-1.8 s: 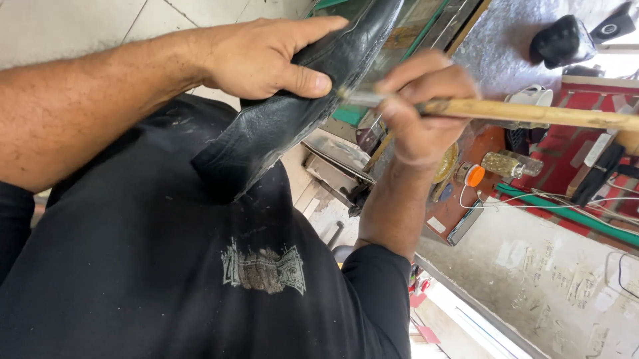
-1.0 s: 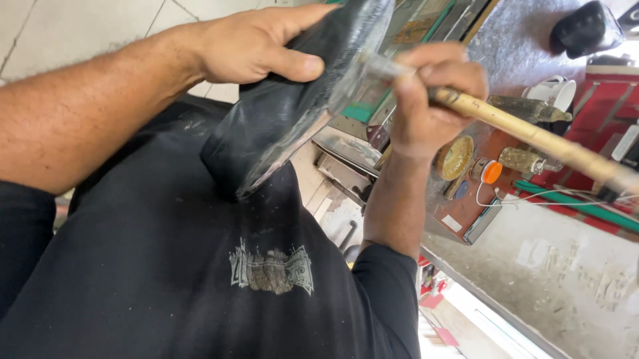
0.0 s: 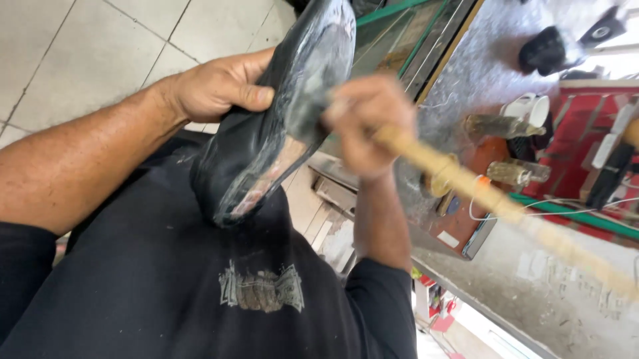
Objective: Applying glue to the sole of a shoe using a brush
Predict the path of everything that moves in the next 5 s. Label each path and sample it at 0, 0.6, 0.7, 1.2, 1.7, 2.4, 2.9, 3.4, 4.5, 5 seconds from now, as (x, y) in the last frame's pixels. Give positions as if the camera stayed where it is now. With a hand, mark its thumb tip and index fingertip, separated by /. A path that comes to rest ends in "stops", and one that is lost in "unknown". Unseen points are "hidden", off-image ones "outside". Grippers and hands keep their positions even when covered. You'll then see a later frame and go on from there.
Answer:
black leather shoe: (280, 115) (288, 132) (284, 137) (273, 130) (269, 134) (277, 131) (291, 137) (291, 133) stops
long wooden-handled glue brush: (484, 194) (524, 73) (520, 83) (455, 72) (482, 200) (523, 227) (490, 234) (449, 180) (452, 183) (478, 137)
left hand: (270, 100)/(311, 67) (290, 119)/(333, 86) (288, 122)/(333, 86) (288, 112)/(323, 82) (270, 108)/(283, 116) (272, 128)/(301, 92) (289, 130)/(315, 96) (301, 134)/(338, 84) (297, 134)/(337, 72) (297, 140)/(330, 87)
right hand: (356, 89)/(360, 115) (404, 56)/(423, 54) (406, 53)/(420, 58) (348, 86)/(373, 77) (389, 177)/(397, 184) (447, 179)/(450, 181) (460, 206)/(463, 205) (368, 147)/(379, 146) (348, 149)/(361, 152) (383, 110)/(396, 109)

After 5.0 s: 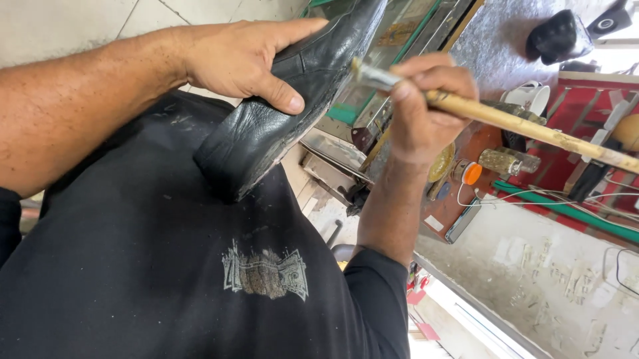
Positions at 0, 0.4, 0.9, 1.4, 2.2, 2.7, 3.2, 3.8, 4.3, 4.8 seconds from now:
black leather shoe: (295, 100) (291, 96) (288, 97) (299, 100) (296, 101) (280, 98) (279, 97) (289, 95) (304, 94) (320, 111)
long wooden-handled glue brush: (504, 121) (508, 93) (518, 85) (558, 71) (520, 88) (435, 144) (470, 123) (491, 133) (481, 200) (523, 122)
left hand: (300, 110)/(339, 51) (291, 111)/(324, 27) (289, 113)/(329, 33) (291, 127)/(337, 50) (296, 115)/(326, 22) (293, 99)/(303, 76) (287, 105)/(329, 47) (277, 99)/(337, 32) (284, 98)/(340, 48) (304, 118)/(366, 73)
right hand: (402, 83)/(415, 82) (404, 68)/(414, 69) (409, 61)/(422, 59) (459, 27)/(464, 33) (409, 80)/(424, 75) (326, 135)/(340, 135) (374, 89)/(388, 97) (384, 81)/(394, 93) (374, 111)/(372, 128) (441, 84)/(445, 93)

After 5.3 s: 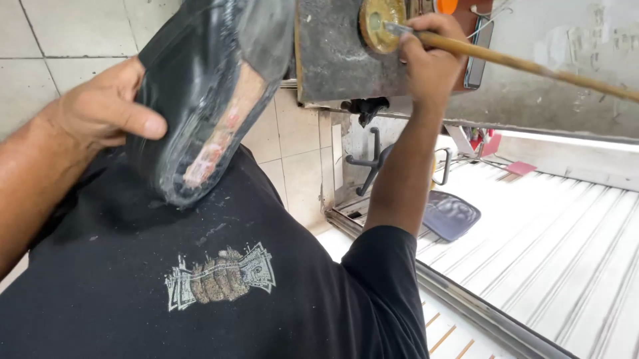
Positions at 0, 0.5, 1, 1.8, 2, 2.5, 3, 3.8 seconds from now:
black leather shoe: (220, 80) (271, 48) (268, 41) (271, 47) (270, 47) (275, 47) (273, 49) (279, 48)
long wooden-handled glue brush: (519, 64) (479, 46) (406, 98) (404, 106) (396, 143) (440, 82) (443, 54) (401, 116)
left hand: (163, 134)/(206, 90) (222, 54)/(246, 76) (244, 47)/(254, 63) (257, 53)/(251, 71) (258, 51)/(257, 71) (257, 60)/(255, 75) (257, 61)/(253, 76) (263, 55)/(273, 57)
right hand: (407, 35)/(414, 28) (408, 20)/(411, 24) (346, 81)/(360, 81) (317, 85)/(330, 87) (293, 121)/(308, 122) (352, 42)/(363, 47) (352, 28)/(366, 35) (303, 107)/(323, 109)

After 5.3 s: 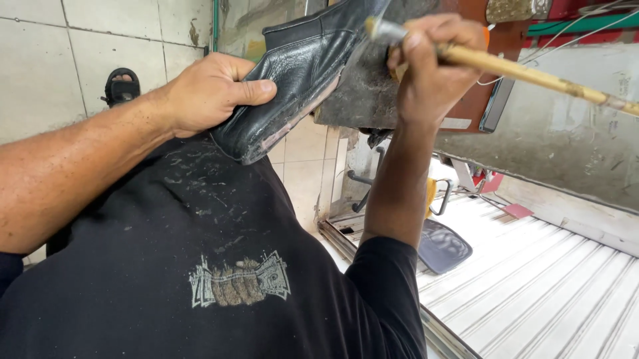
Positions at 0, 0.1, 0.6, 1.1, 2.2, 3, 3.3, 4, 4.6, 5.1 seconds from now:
black leather shoe: (305, 75) (305, 73) (299, 67) (301, 68) hidden outside outside outside outside outside
long wooden-handled glue brush: (519, 72) (527, 65) (545, 19) (486, 44) (526, 79) (302, 41) outside outside outside outside
left hand: (275, 90)/(270, 101) (273, 92)/(268, 103) (262, 90)/(268, 99) (270, 86)/(265, 96) unknown
right hand: (414, 33)/(434, 39) (425, 21)/(445, 27) outside (380, 45)/(402, 42) (446, 52)/(451, 58) (138, 16)/outside outside outside outside outside

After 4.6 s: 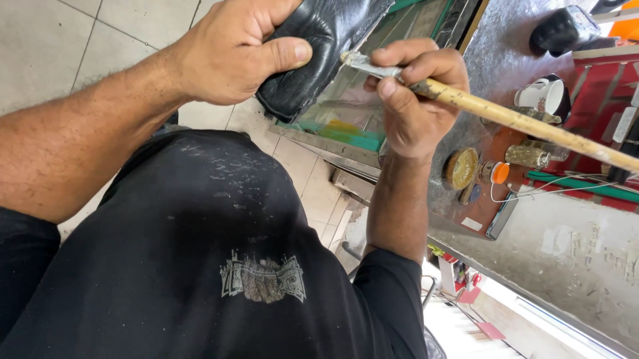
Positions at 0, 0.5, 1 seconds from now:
black leather shoe: (329, 40) (325, 41) (302, 35)
long wooden-handled glue brush: (499, 114) (493, 106) (484, 145)
left hand: (303, 48)/(296, 53) (313, 36)/(322, 39) (291, 12)/(270, 27)
right hand: (384, 83)/(403, 84) (384, 80)/(403, 77) (331, 103)/(348, 105)

